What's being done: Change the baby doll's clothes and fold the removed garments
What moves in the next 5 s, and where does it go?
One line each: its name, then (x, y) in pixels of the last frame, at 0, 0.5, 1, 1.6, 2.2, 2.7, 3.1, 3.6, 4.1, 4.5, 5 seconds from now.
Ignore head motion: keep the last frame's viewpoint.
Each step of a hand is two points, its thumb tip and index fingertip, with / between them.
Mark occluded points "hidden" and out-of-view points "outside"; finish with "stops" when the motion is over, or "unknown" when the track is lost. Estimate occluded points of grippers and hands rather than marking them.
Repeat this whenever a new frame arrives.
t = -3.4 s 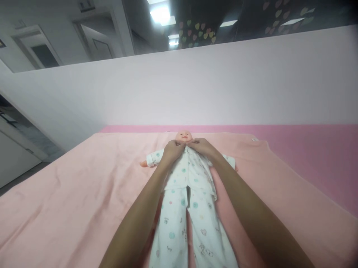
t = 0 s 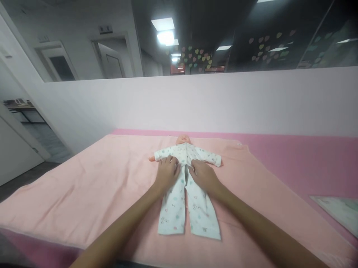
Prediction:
white patterned baby pants: (187, 198) (187, 198) (187, 198) (187, 198) (188, 192) (188, 200) (188, 204) (190, 208) (189, 212) (191, 213) (191, 221)
left hand: (180, 165)/(179, 166) (147, 168)/(146, 169) (170, 146)/(169, 148) (167, 143)/(170, 142) (183, 162)/(173, 160) (180, 181)/(175, 175) (182, 194)/(176, 183) (176, 215)/(174, 184) (180, 216)/(175, 193) (178, 229)/(175, 198) (179, 234)/(174, 212)
right hand: (191, 167)/(194, 171) (231, 176)/(238, 181) (204, 150)/(203, 147) (201, 150)/(199, 146) (191, 164)/(199, 161) (196, 182)/(201, 177) (197, 201)/(200, 181) (207, 215)/(199, 181) (204, 219)/(204, 193) (205, 233)/(199, 193) (206, 237)/(205, 214)

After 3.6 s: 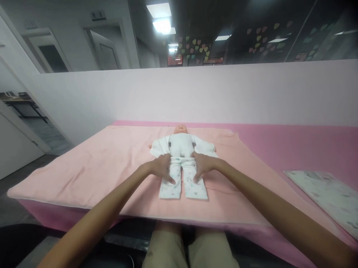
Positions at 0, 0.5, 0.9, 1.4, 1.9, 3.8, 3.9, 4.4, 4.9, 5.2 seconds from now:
white patterned baby pants: (183, 177) (182, 179) (181, 180) (182, 184) (183, 194) (191, 145) (191, 149) (187, 152) (190, 160) (190, 164)
left hand: (172, 183)/(171, 163) (176, 183)/(171, 168) (174, 193)/(171, 172) (175, 196)/(171, 182) (169, 193)/(173, 194) (190, 100)/(171, 107) (194, 98)/(173, 107) (214, 91)/(198, 113) (208, 111)/(195, 124) (225, 113)/(201, 130)
right hand: (197, 183)/(192, 160) (194, 185)/(195, 168) (194, 194)/(191, 169) (195, 197)/(195, 182) (205, 197)/(200, 199) (214, 114)/(199, 107) (217, 115)/(197, 114) (214, 105)/(210, 120) (227, 141)/(204, 153) (221, 146)/(207, 161)

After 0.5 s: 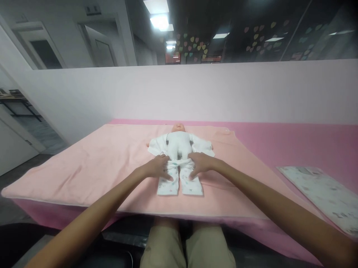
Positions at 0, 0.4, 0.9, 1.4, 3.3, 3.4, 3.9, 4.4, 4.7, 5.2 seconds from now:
white patterned baby pants: (180, 176) (180, 177) (180, 182) (181, 192) (189, 143) (189, 148) (185, 151) (187, 159) (188, 163) (192, 163)
left hand: (173, 180)/(169, 166) (171, 189)/(169, 170) (172, 193)/(169, 179) (166, 189)/(170, 191) (186, 97)/(168, 104) (190, 95)/(170, 104) (208, 88)/(193, 110) (203, 107)/(191, 121) (218, 109)/(196, 126) (212, 112)/(193, 126)
right hand: (191, 181)/(192, 165) (191, 190)/(189, 166) (192, 193)/(192, 179) (202, 193)/(197, 195) (209, 110)/(195, 104) (211, 112)/(192, 111) (207, 101)/(204, 117) (222, 137)/(200, 150) (216, 142)/(202, 157) (227, 143)/(207, 165)

